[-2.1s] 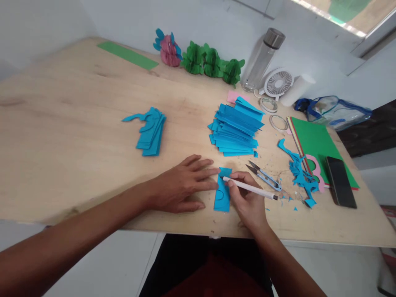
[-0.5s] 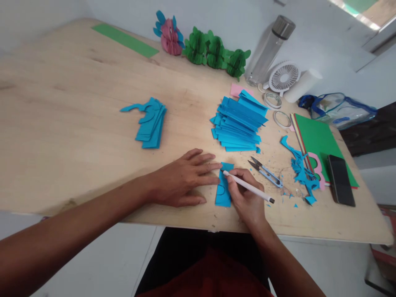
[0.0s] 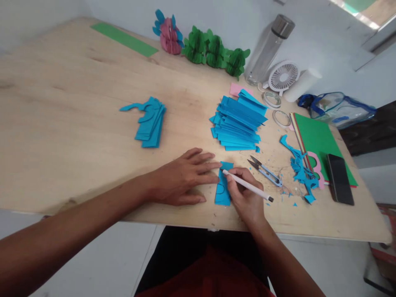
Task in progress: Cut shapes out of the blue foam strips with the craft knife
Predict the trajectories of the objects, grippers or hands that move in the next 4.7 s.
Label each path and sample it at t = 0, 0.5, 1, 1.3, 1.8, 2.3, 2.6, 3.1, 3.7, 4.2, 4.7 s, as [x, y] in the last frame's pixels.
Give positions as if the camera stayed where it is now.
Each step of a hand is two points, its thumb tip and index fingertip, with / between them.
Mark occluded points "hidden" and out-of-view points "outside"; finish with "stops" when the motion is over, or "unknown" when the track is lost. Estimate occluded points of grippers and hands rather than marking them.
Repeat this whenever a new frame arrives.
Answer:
white pen: [247, 185] [250, 188] [251, 189] [252, 190] [253, 191] [253, 192] [254, 191] [250, 189] [252, 191] stops
right hand: [229, 176]/[227, 177] [231, 178]/[230, 179] [232, 179]/[231, 181] [233, 180]/[231, 181] [234, 182]/[232, 183] [234, 183]/[233, 184] [234, 182]/[233, 184] [230, 183]/[228, 184] [233, 184]/[231, 184] stops

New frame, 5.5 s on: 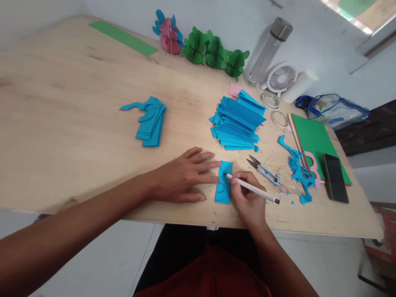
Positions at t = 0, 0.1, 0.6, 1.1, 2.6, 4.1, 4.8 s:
white pen: [252, 188] [251, 188] [246, 184] [246, 183] [246, 183] [249, 192] [258, 195]
right hand: [233, 179]/[232, 180] [233, 179]/[232, 180] [229, 175]/[227, 176] [228, 175]/[227, 175] [228, 175]/[227, 175] [231, 184]/[230, 184] [242, 184]/[236, 178]

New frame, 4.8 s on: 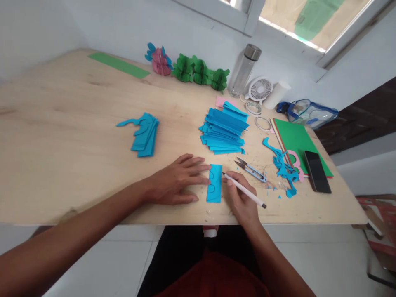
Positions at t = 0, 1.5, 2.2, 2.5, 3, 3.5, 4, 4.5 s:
white pen: [244, 190] [238, 204] [248, 201] [248, 201] [251, 202] stops
blue rectangular strip: [215, 184] [213, 182] [213, 172] [175, 154] [162, 147] stops
blue curvy cutout template: [213, 181] [217, 186] [230, 188] [232, 179] stops
left hand: [196, 200]/[210, 187] [210, 187]/[209, 190] [214, 194]/[218, 192] [168, 171]/[175, 164] [195, 164]/[198, 160] [220, 131]/[222, 129] [221, 134]/[217, 141] [219, 141]/[214, 146]
right hand: [229, 182]/[224, 177] [226, 192]/[223, 183] [236, 187]/[235, 179] [236, 187]/[236, 180] [238, 185]/[238, 179] stops

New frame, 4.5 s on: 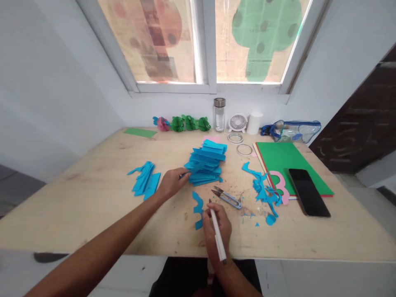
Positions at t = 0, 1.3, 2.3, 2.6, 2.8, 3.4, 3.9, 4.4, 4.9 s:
white pen: [217, 233] [201, 229] [199, 225] [199, 223] [200, 225] [207, 217] stops
blue curvy cutout template: [199, 207] [184, 205] [185, 199] [185, 199] [187, 201] [188, 204] [188, 204] [185, 206] [186, 208]
blue rectangular strip: [194, 173] [181, 207] [181, 200] [181, 200] [183, 202] [185, 205] [185, 205] [183, 207] [184, 208]
left hand: [192, 174]/[190, 179] [175, 208]/[181, 204] [180, 200]/[184, 199] [179, 200]/[184, 199] [181, 201]/[186, 200] [181, 203]/[188, 200] [181, 205]/[190, 200] [179, 208]/[190, 203] [178, 210]/[188, 206]
right hand: [205, 215]/[205, 209] [189, 209]/[197, 202] [188, 207]/[193, 200] [189, 207]/[195, 199] [190, 206]/[195, 199] [190, 202]/[200, 195] [188, 203]/[198, 196] stops

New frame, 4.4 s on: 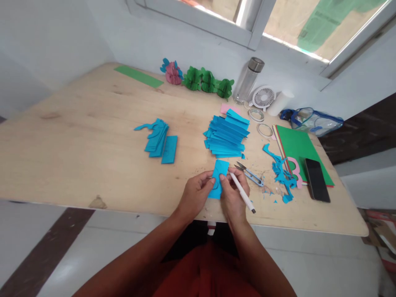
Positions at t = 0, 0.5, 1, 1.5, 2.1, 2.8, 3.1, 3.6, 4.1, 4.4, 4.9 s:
left hand: [218, 179]/[224, 176] [219, 182]/[222, 178] [219, 194]/[221, 190] [218, 194]/[219, 191] [217, 196]/[218, 195] [216, 197]/[216, 197] stops

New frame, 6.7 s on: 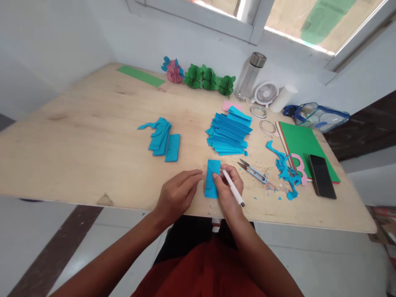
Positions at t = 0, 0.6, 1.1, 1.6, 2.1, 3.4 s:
white pen: [233, 187] [225, 189] [222, 189] [220, 188] [219, 188] [224, 190]
left hand: [196, 182]/[205, 178] [202, 186]/[209, 183] [206, 187]/[210, 185] stops

